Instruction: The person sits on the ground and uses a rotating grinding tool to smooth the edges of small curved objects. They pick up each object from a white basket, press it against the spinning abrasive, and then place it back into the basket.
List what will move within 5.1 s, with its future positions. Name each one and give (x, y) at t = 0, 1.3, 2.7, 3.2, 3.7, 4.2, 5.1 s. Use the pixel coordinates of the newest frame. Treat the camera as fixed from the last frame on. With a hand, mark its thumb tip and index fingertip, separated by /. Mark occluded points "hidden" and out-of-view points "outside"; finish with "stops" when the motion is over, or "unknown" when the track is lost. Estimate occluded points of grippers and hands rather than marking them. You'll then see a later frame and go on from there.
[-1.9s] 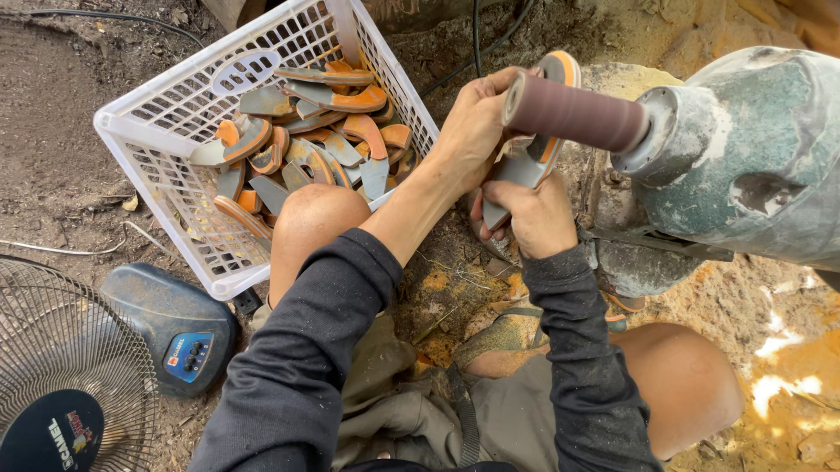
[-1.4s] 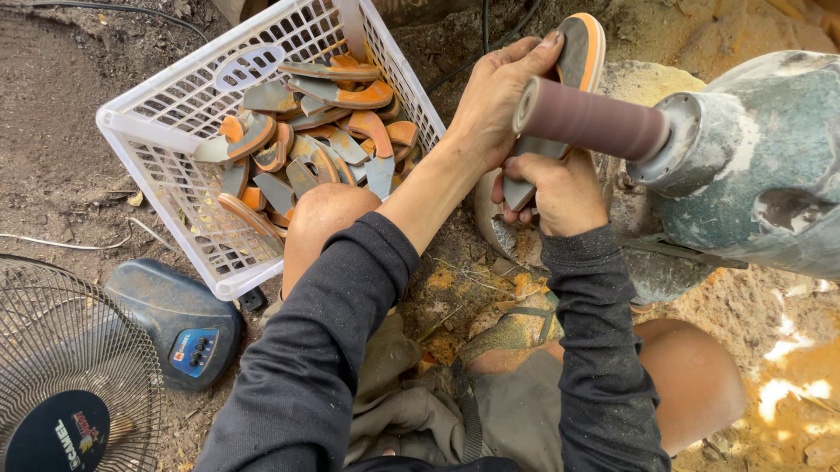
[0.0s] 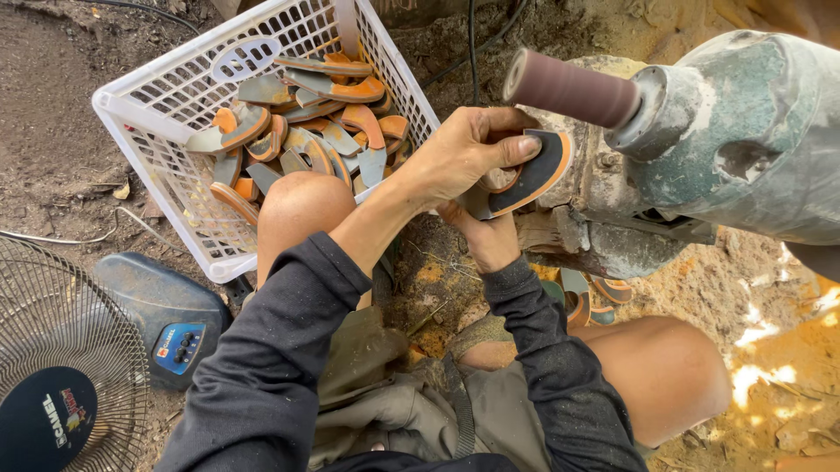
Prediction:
curved grey, black and orange layered handle piece: (532, 184) (536, 125) (530, 178) (535, 190) (547, 195) (549, 172) (560, 124)
left hand: (534, 149)/(545, 138) (534, 48)/(545, 61) (528, 130)/(545, 123) (523, 135)/(551, 117) (523, 141)/(551, 118) (530, 111)/(553, 109) (556, 9)/(577, 16)
right hand: (439, 198)/(452, 157) (499, 147)/(493, 147) (460, 205)/(453, 198) (550, 222)/(534, 191) (568, 215)/(562, 216) (571, 192)/(559, 198) (578, 123)/(560, 116)

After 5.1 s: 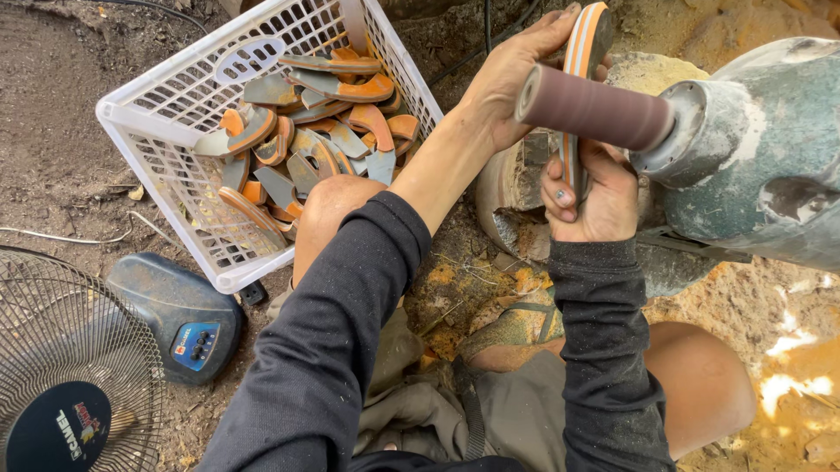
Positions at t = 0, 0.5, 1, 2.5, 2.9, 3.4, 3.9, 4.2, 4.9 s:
curved grey, black and orange layered handle piece: (572, 136) (566, 183) (560, 227) (565, 141) (563, 178) (564, 206) (577, 243) (562, 204) (544, 187)
left hand: (570, 11)/(594, 17) (556, 104)/(571, 104) (538, 188)/(572, 160) (553, 79)/(563, 71) (551, 129)/(569, 116) (554, 168)/(573, 143) (563, 237)/(584, 186) (564, 214)/(571, 186) (549, 130)/(572, 131)
right hand: (593, 135)/(573, 128) (596, 196)/(576, 205) (585, 249)/(567, 234) (578, 168)/(548, 179) (582, 206)/(551, 219) (584, 224)/(552, 220) (600, 249)/(563, 212) (583, 214)/(576, 182) (583, 159)/(536, 173)

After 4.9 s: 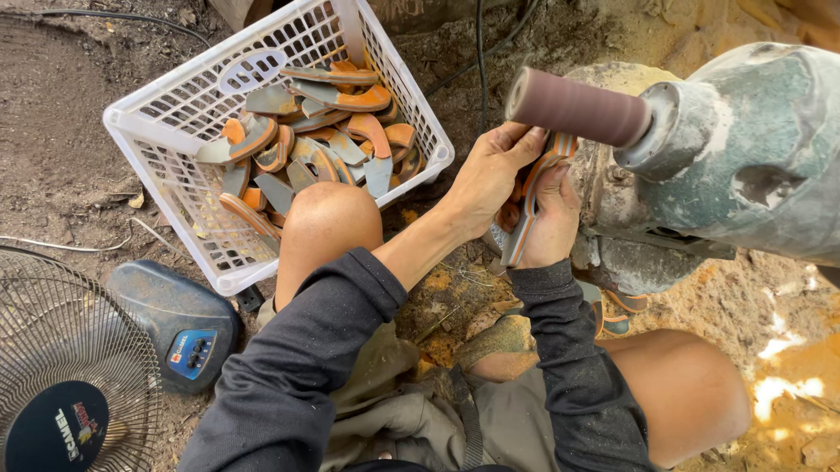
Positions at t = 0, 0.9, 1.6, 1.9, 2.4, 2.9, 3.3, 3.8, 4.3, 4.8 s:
curved grey, black and orange layered handle piece: (535, 184) (531, 179) (530, 192) (535, 188) (534, 175) (530, 148) (594, 76) (594, 75) (547, 157) (572, 143)
left hand: (539, 128)/(561, 130) (542, 122)/(558, 130) (541, 138)/(562, 132) (545, 124)/(562, 134) (549, 113)/(558, 125) (530, 108)/(544, 97) (553, 107)/(567, 99) (556, 100)/(568, 87) (528, 128)/(546, 120) (544, 112)/(559, 97)
right hand: (571, 154)/(527, 169) (567, 152)/(528, 173) (562, 177)/(517, 194) (570, 164)/(524, 181) (575, 131)/(529, 156) (498, 195)/(502, 196) (531, 151)/(535, 156) (534, 146)/(533, 153) (525, 193)/(517, 211) (555, 170)/(575, 163)

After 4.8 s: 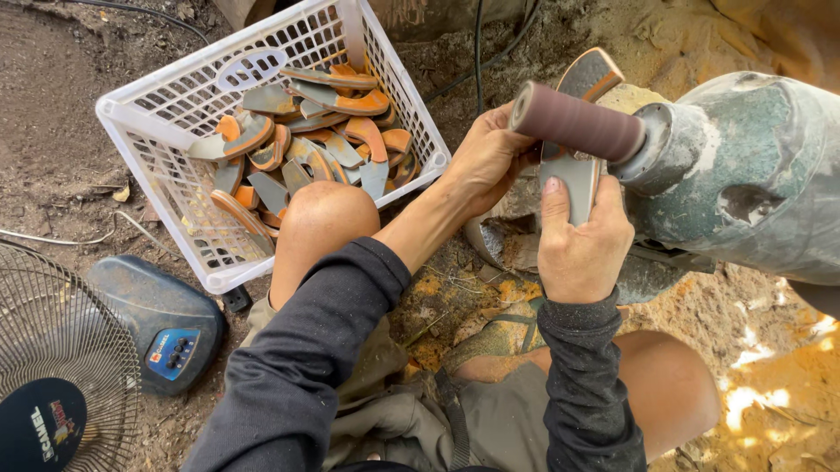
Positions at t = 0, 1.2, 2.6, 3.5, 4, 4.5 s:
curved grey, black and orange layered handle piece: (570, 155) (569, 160) (545, 193) (551, 167) (567, 156) (572, 153)
left hand: (543, 124)/(558, 111) (543, 129)/(555, 129) (514, 158)/(525, 162) (529, 141)/(548, 129) (546, 115)/(557, 115) (560, 103)/(570, 96)
right hand: (555, 179)/(573, 174) (560, 189)/(567, 175) (561, 227)/(557, 213) (565, 206)/(563, 185) (557, 181)/(561, 171) (552, 173)/(562, 159)

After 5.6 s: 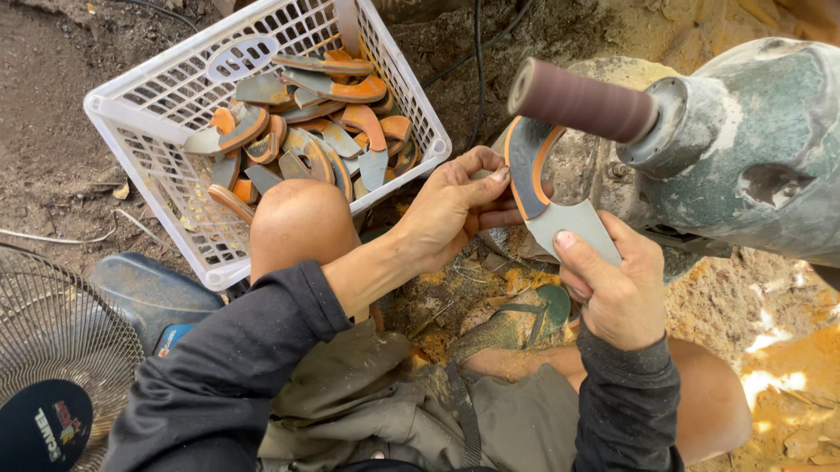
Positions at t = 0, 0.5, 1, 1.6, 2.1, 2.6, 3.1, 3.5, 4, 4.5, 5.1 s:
curved grey, black and orange layered handle piece: (538, 203) (548, 178) (585, 137) (540, 182) (553, 145) (558, 144) (547, 175) (557, 138) (559, 131) (548, 162) (547, 183)
left hand: (505, 166)/(511, 168) (517, 140)/(538, 132) (554, 91)/(567, 76) (515, 109)/(536, 97) (547, 41)/(575, 31) (555, 21)/(583, 13) (538, 77)/(567, 105) (536, 25)/(568, 20) (536, 18)/(570, 6) (550, 60)/(574, 70) (543, 95)/(570, 117)
right hand: (565, 238)/(557, 234) (564, 211)/(564, 200) (562, 161)/(588, 149) (542, 226)/(556, 236) (570, 177)/(528, 157) (572, 174)/(545, 149) (554, 205)/(531, 181) (579, 160)/(550, 140) (580, 151)/(552, 139) (550, 190)/(536, 165) (556, 207)/(526, 200)

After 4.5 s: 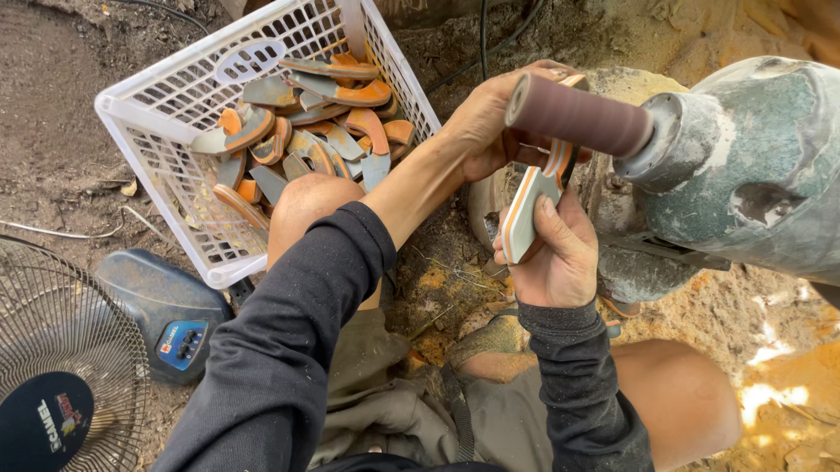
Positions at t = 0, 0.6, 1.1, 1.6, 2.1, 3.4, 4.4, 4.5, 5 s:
curved grey, black and orange layered handle piece: (550, 173) (548, 194) (558, 182) (549, 190) (568, 147) (531, 207) (537, 191) (538, 189) (544, 195)
left hand: (553, 73)/(578, 82) (546, 106)/(573, 128) (548, 103)/(576, 129) (547, 105)/(577, 120) (547, 28)/(586, 16) (542, 155)/(562, 141) (545, 132)/(561, 132) (547, 129)/(563, 131) (552, 143)/(567, 142)
right hand: (551, 202)/(537, 177) (557, 219)/(527, 211) (572, 213)/(539, 192) (560, 217)/(538, 197) (590, 167)/(565, 159) (540, 218)/(512, 220) (511, 219)/(524, 204) (513, 216)/(524, 201) (516, 230)/(529, 212)

